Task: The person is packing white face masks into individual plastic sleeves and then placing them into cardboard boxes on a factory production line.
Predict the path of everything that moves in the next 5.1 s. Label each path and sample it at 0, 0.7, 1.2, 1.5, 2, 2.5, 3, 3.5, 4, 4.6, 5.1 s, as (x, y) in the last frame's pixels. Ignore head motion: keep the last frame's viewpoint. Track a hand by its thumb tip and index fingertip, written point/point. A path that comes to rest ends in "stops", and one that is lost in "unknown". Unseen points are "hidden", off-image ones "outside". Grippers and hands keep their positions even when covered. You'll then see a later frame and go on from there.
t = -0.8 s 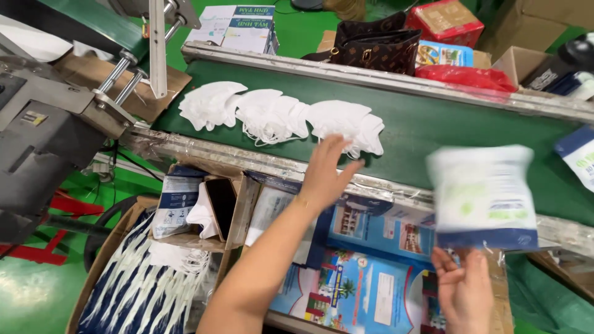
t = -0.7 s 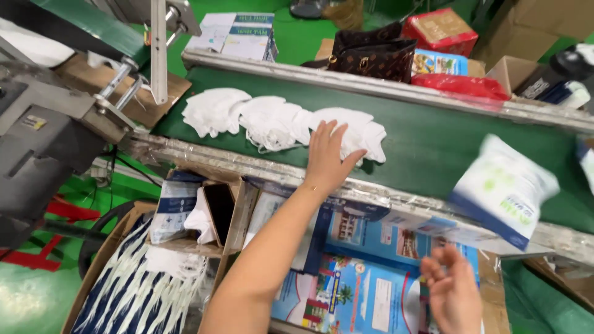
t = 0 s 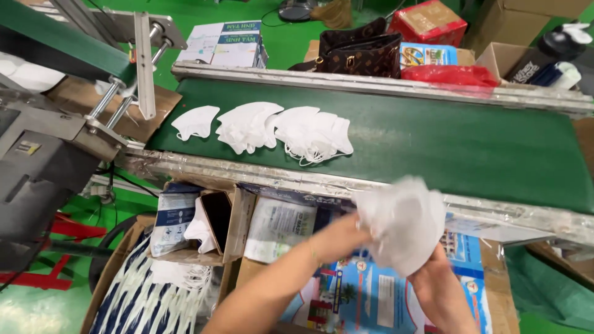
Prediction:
stack of white face masks: (402, 225) (363, 270) (404, 249) (365, 260) (346, 266) (359, 272) hidden hidden hidden hidden hidden
white and navy mask sleeve: (286, 231) (286, 231) (286, 231) (286, 231) (296, 233) (320, 283) (317, 286) (326, 302) (492, 140) stops
stack of white face masks: (314, 134) (314, 134) (314, 134) (314, 134) (314, 134) (314, 134) (314, 134) (314, 134) (308, 133) (375, 217) (350, 272)
left hand: (376, 233)/(386, 217) (354, 277)/(366, 252) (319, 244)/(313, 232) (313, 242)/(310, 227) (336, 266)/(331, 256) (342, 257)/(338, 240) (339, 255)/(334, 251) (347, 276)/(347, 268) (331, 148)/(297, 118) (348, 220)/(358, 208) (334, 282)/(346, 250)
right hand: (436, 256)/(418, 230) (363, 280)/(363, 265) (404, 263)/(405, 250) (378, 278)/(376, 258) (358, 266)/(361, 255) (358, 286)/(353, 278) (357, 287)/(360, 271) (370, 283)/(368, 282) (373, 272)/(374, 265) (402, 261)/(386, 236) (347, 288)/(356, 248)

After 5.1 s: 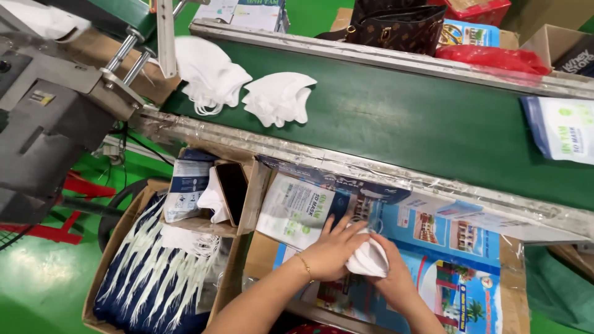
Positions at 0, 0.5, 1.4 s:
stack of white face masks: (368, 257) (384, 257) (390, 247)
left hand: (353, 266)/(368, 235) (357, 244)/(364, 218) (329, 227)/(330, 209)
right hand: (364, 272)/(377, 234) (397, 268)/(391, 259) (397, 261)/(397, 245)

